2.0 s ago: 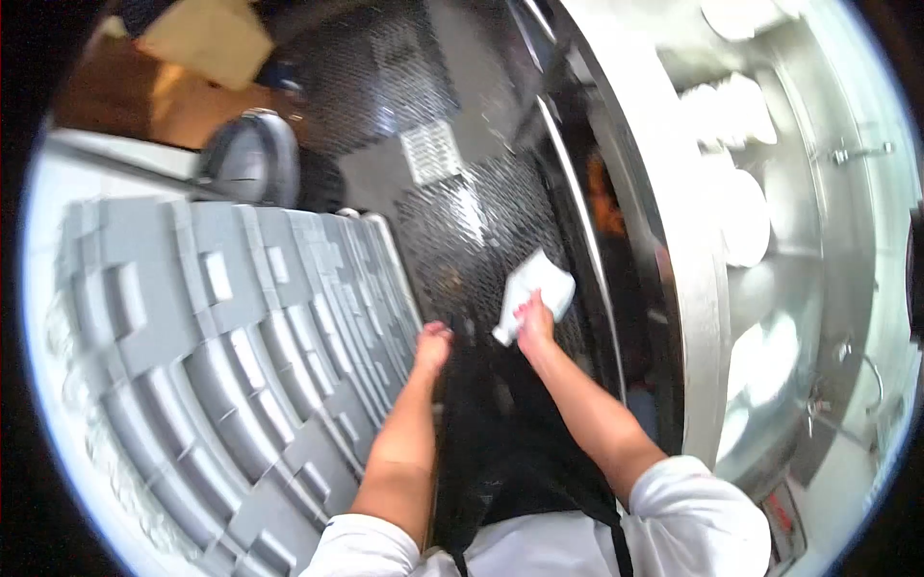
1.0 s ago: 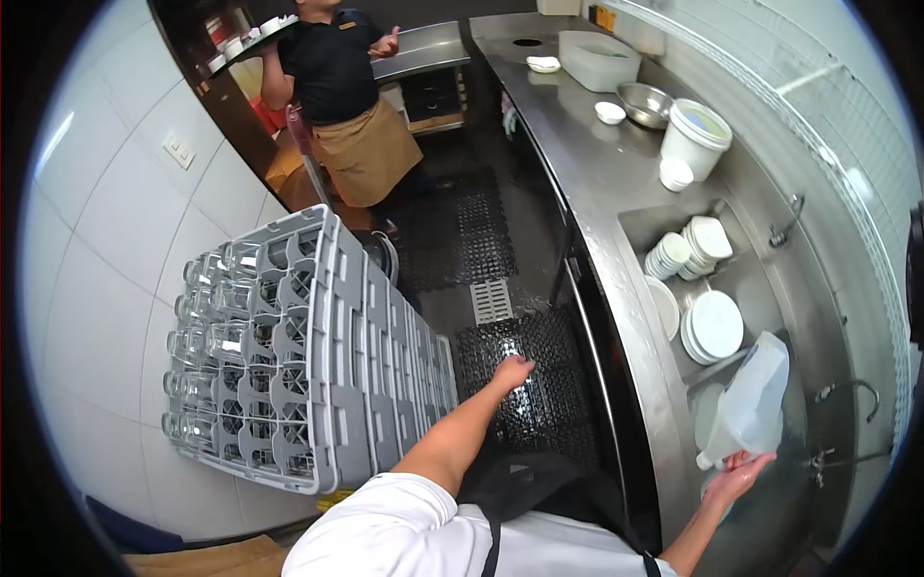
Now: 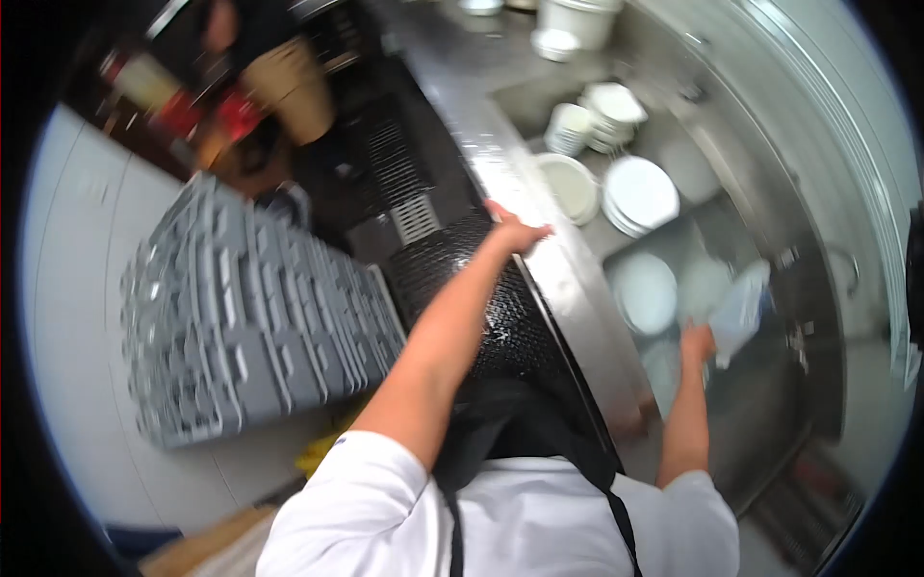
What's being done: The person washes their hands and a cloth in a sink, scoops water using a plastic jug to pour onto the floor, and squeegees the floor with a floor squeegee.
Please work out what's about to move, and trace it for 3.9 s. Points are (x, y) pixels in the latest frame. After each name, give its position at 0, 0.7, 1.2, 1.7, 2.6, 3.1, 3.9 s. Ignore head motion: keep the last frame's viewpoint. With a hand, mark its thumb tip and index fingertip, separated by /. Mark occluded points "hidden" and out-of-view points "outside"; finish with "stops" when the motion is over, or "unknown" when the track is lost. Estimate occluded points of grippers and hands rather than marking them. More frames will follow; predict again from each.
translucent cut plastic jug: (738, 313) (693, 305) (683, 342) (675, 285) (421, 207) (462, 204) (430, 196)
left hand: (553, 230)/(485, 204) (542, 233)/(478, 203) (537, 234)/(474, 203) (541, 236)/(494, 207) (416, 368)/(404, 371) (413, 355)/(408, 359) (413, 349)/(410, 354)
right hand: (689, 319)/(702, 327) (672, 336)/(685, 346) (705, 354)/(694, 359) (699, 326)/(688, 343) (442, 238)/(441, 245) (468, 212)/(466, 217) (439, 214)/(438, 219)

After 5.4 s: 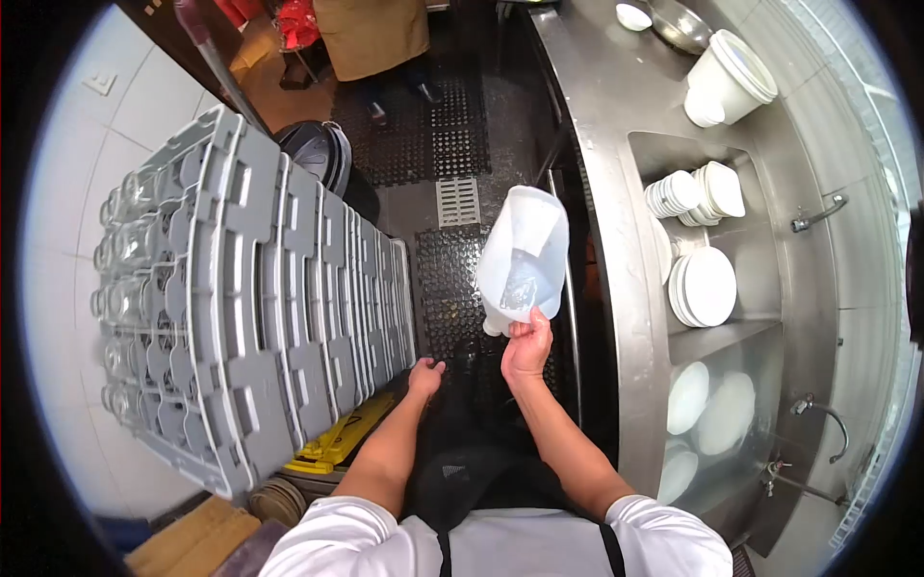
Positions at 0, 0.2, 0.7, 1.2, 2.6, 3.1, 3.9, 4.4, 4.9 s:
translucent cut plastic jug: (523, 260) (624, 290) (729, 460) (731, 463) (702, 501) stops
left hand: (443, 362)/(431, 361) (483, 345)/(469, 340) (629, 344)/(618, 303) (432, 383)/(415, 378) unknown
right hand: (541, 306)/(533, 321) (635, 345)/(618, 351) (742, 460)/(729, 465) (720, 467)/(714, 480) (718, 460)/(724, 452) (707, 455)/(714, 445) (700, 449)/(709, 439) (704, 459)/(708, 443) outside/(782, 518)

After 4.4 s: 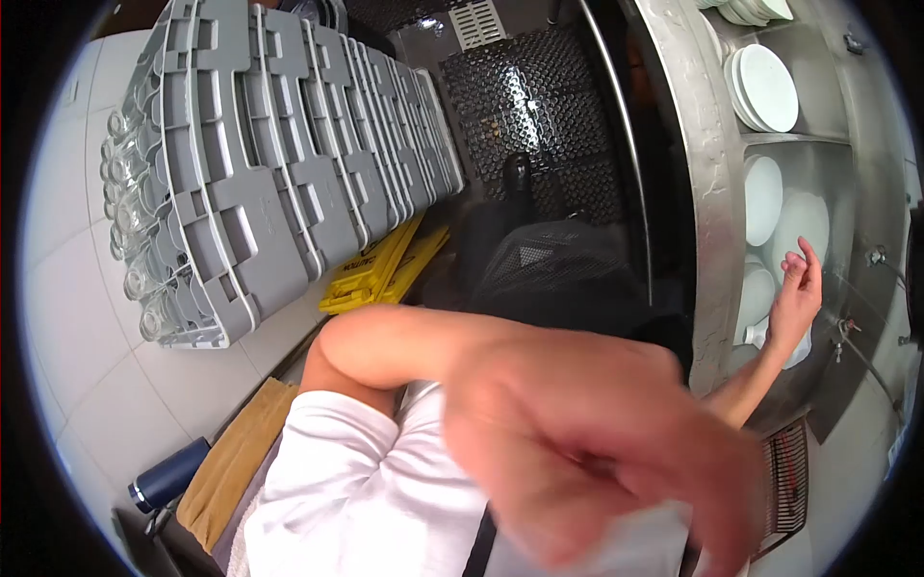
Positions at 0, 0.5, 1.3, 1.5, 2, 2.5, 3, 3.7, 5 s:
left hand: outside (171, 572)/(83, 399) unknown

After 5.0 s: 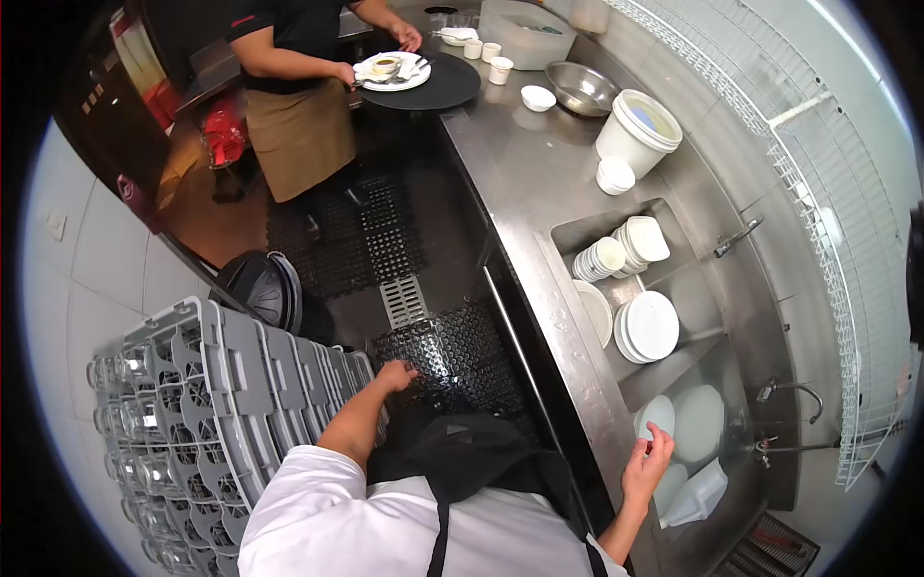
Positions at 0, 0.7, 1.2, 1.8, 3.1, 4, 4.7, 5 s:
floor squeegee with maroon grip: (195, 267) (195, 267) (195, 267) (253, 292) (381, 428) (369, 428) (347, 425) (357, 420)
left hand: (417, 374)/(408, 372) (418, 381)/(408, 384) (221, 259)/(150, 309) (204, 185)/(214, 199) (382, 385)/(387, 412) (375, 392)/(377, 409) (338, 383)/(343, 411) (345, 379)/(351, 404)
right hand: (643, 438)/(653, 426) (667, 426)/(673, 413) (665, 402)/(672, 385) (668, 381)/(671, 364) (631, 449)/(643, 430) (618, 490)/(629, 474) (606, 483)/(619, 464) (609, 476)/(622, 459)

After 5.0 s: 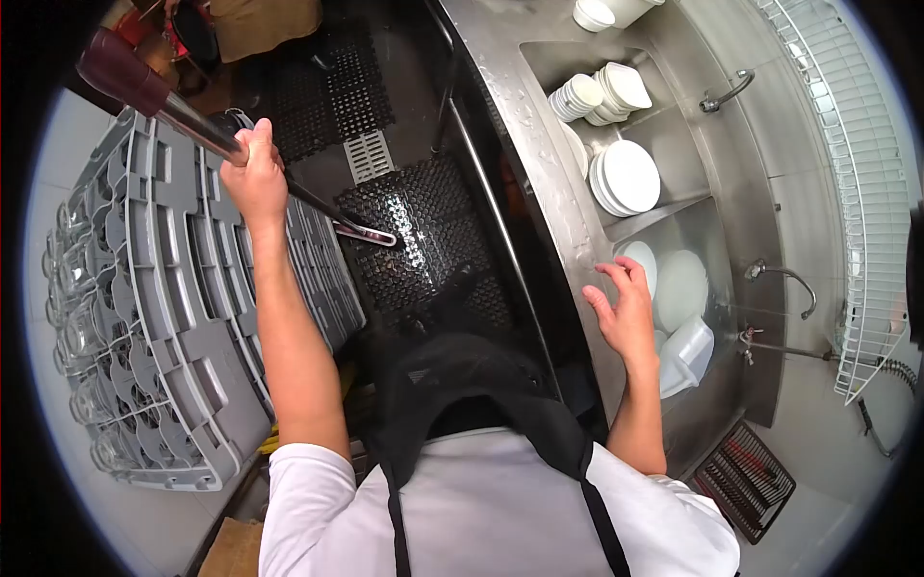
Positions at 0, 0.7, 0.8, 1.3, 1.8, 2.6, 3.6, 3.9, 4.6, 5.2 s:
floor squeegee with maroon grip: (269, 172) (265, 175) (263, 182) (257, 202) (252, 199) hidden (280, 223) (487, 260) (438, 5) outside
left hand: (263, 122)/(266, 155) (262, 125)/(261, 159) (261, 130)/(261, 166) (251, 150)/(254, 185) (251, 150)/(253, 186) unknown
right hand: (589, 289)/(604, 268) (567, 303)/(591, 272) (564, 313)/(586, 281) (561, 319)/(581, 291) (557, 319)/(584, 297) (557, 315)/(584, 300) (560, 317)/(578, 291) (667, 385)/(660, 238) outside outside

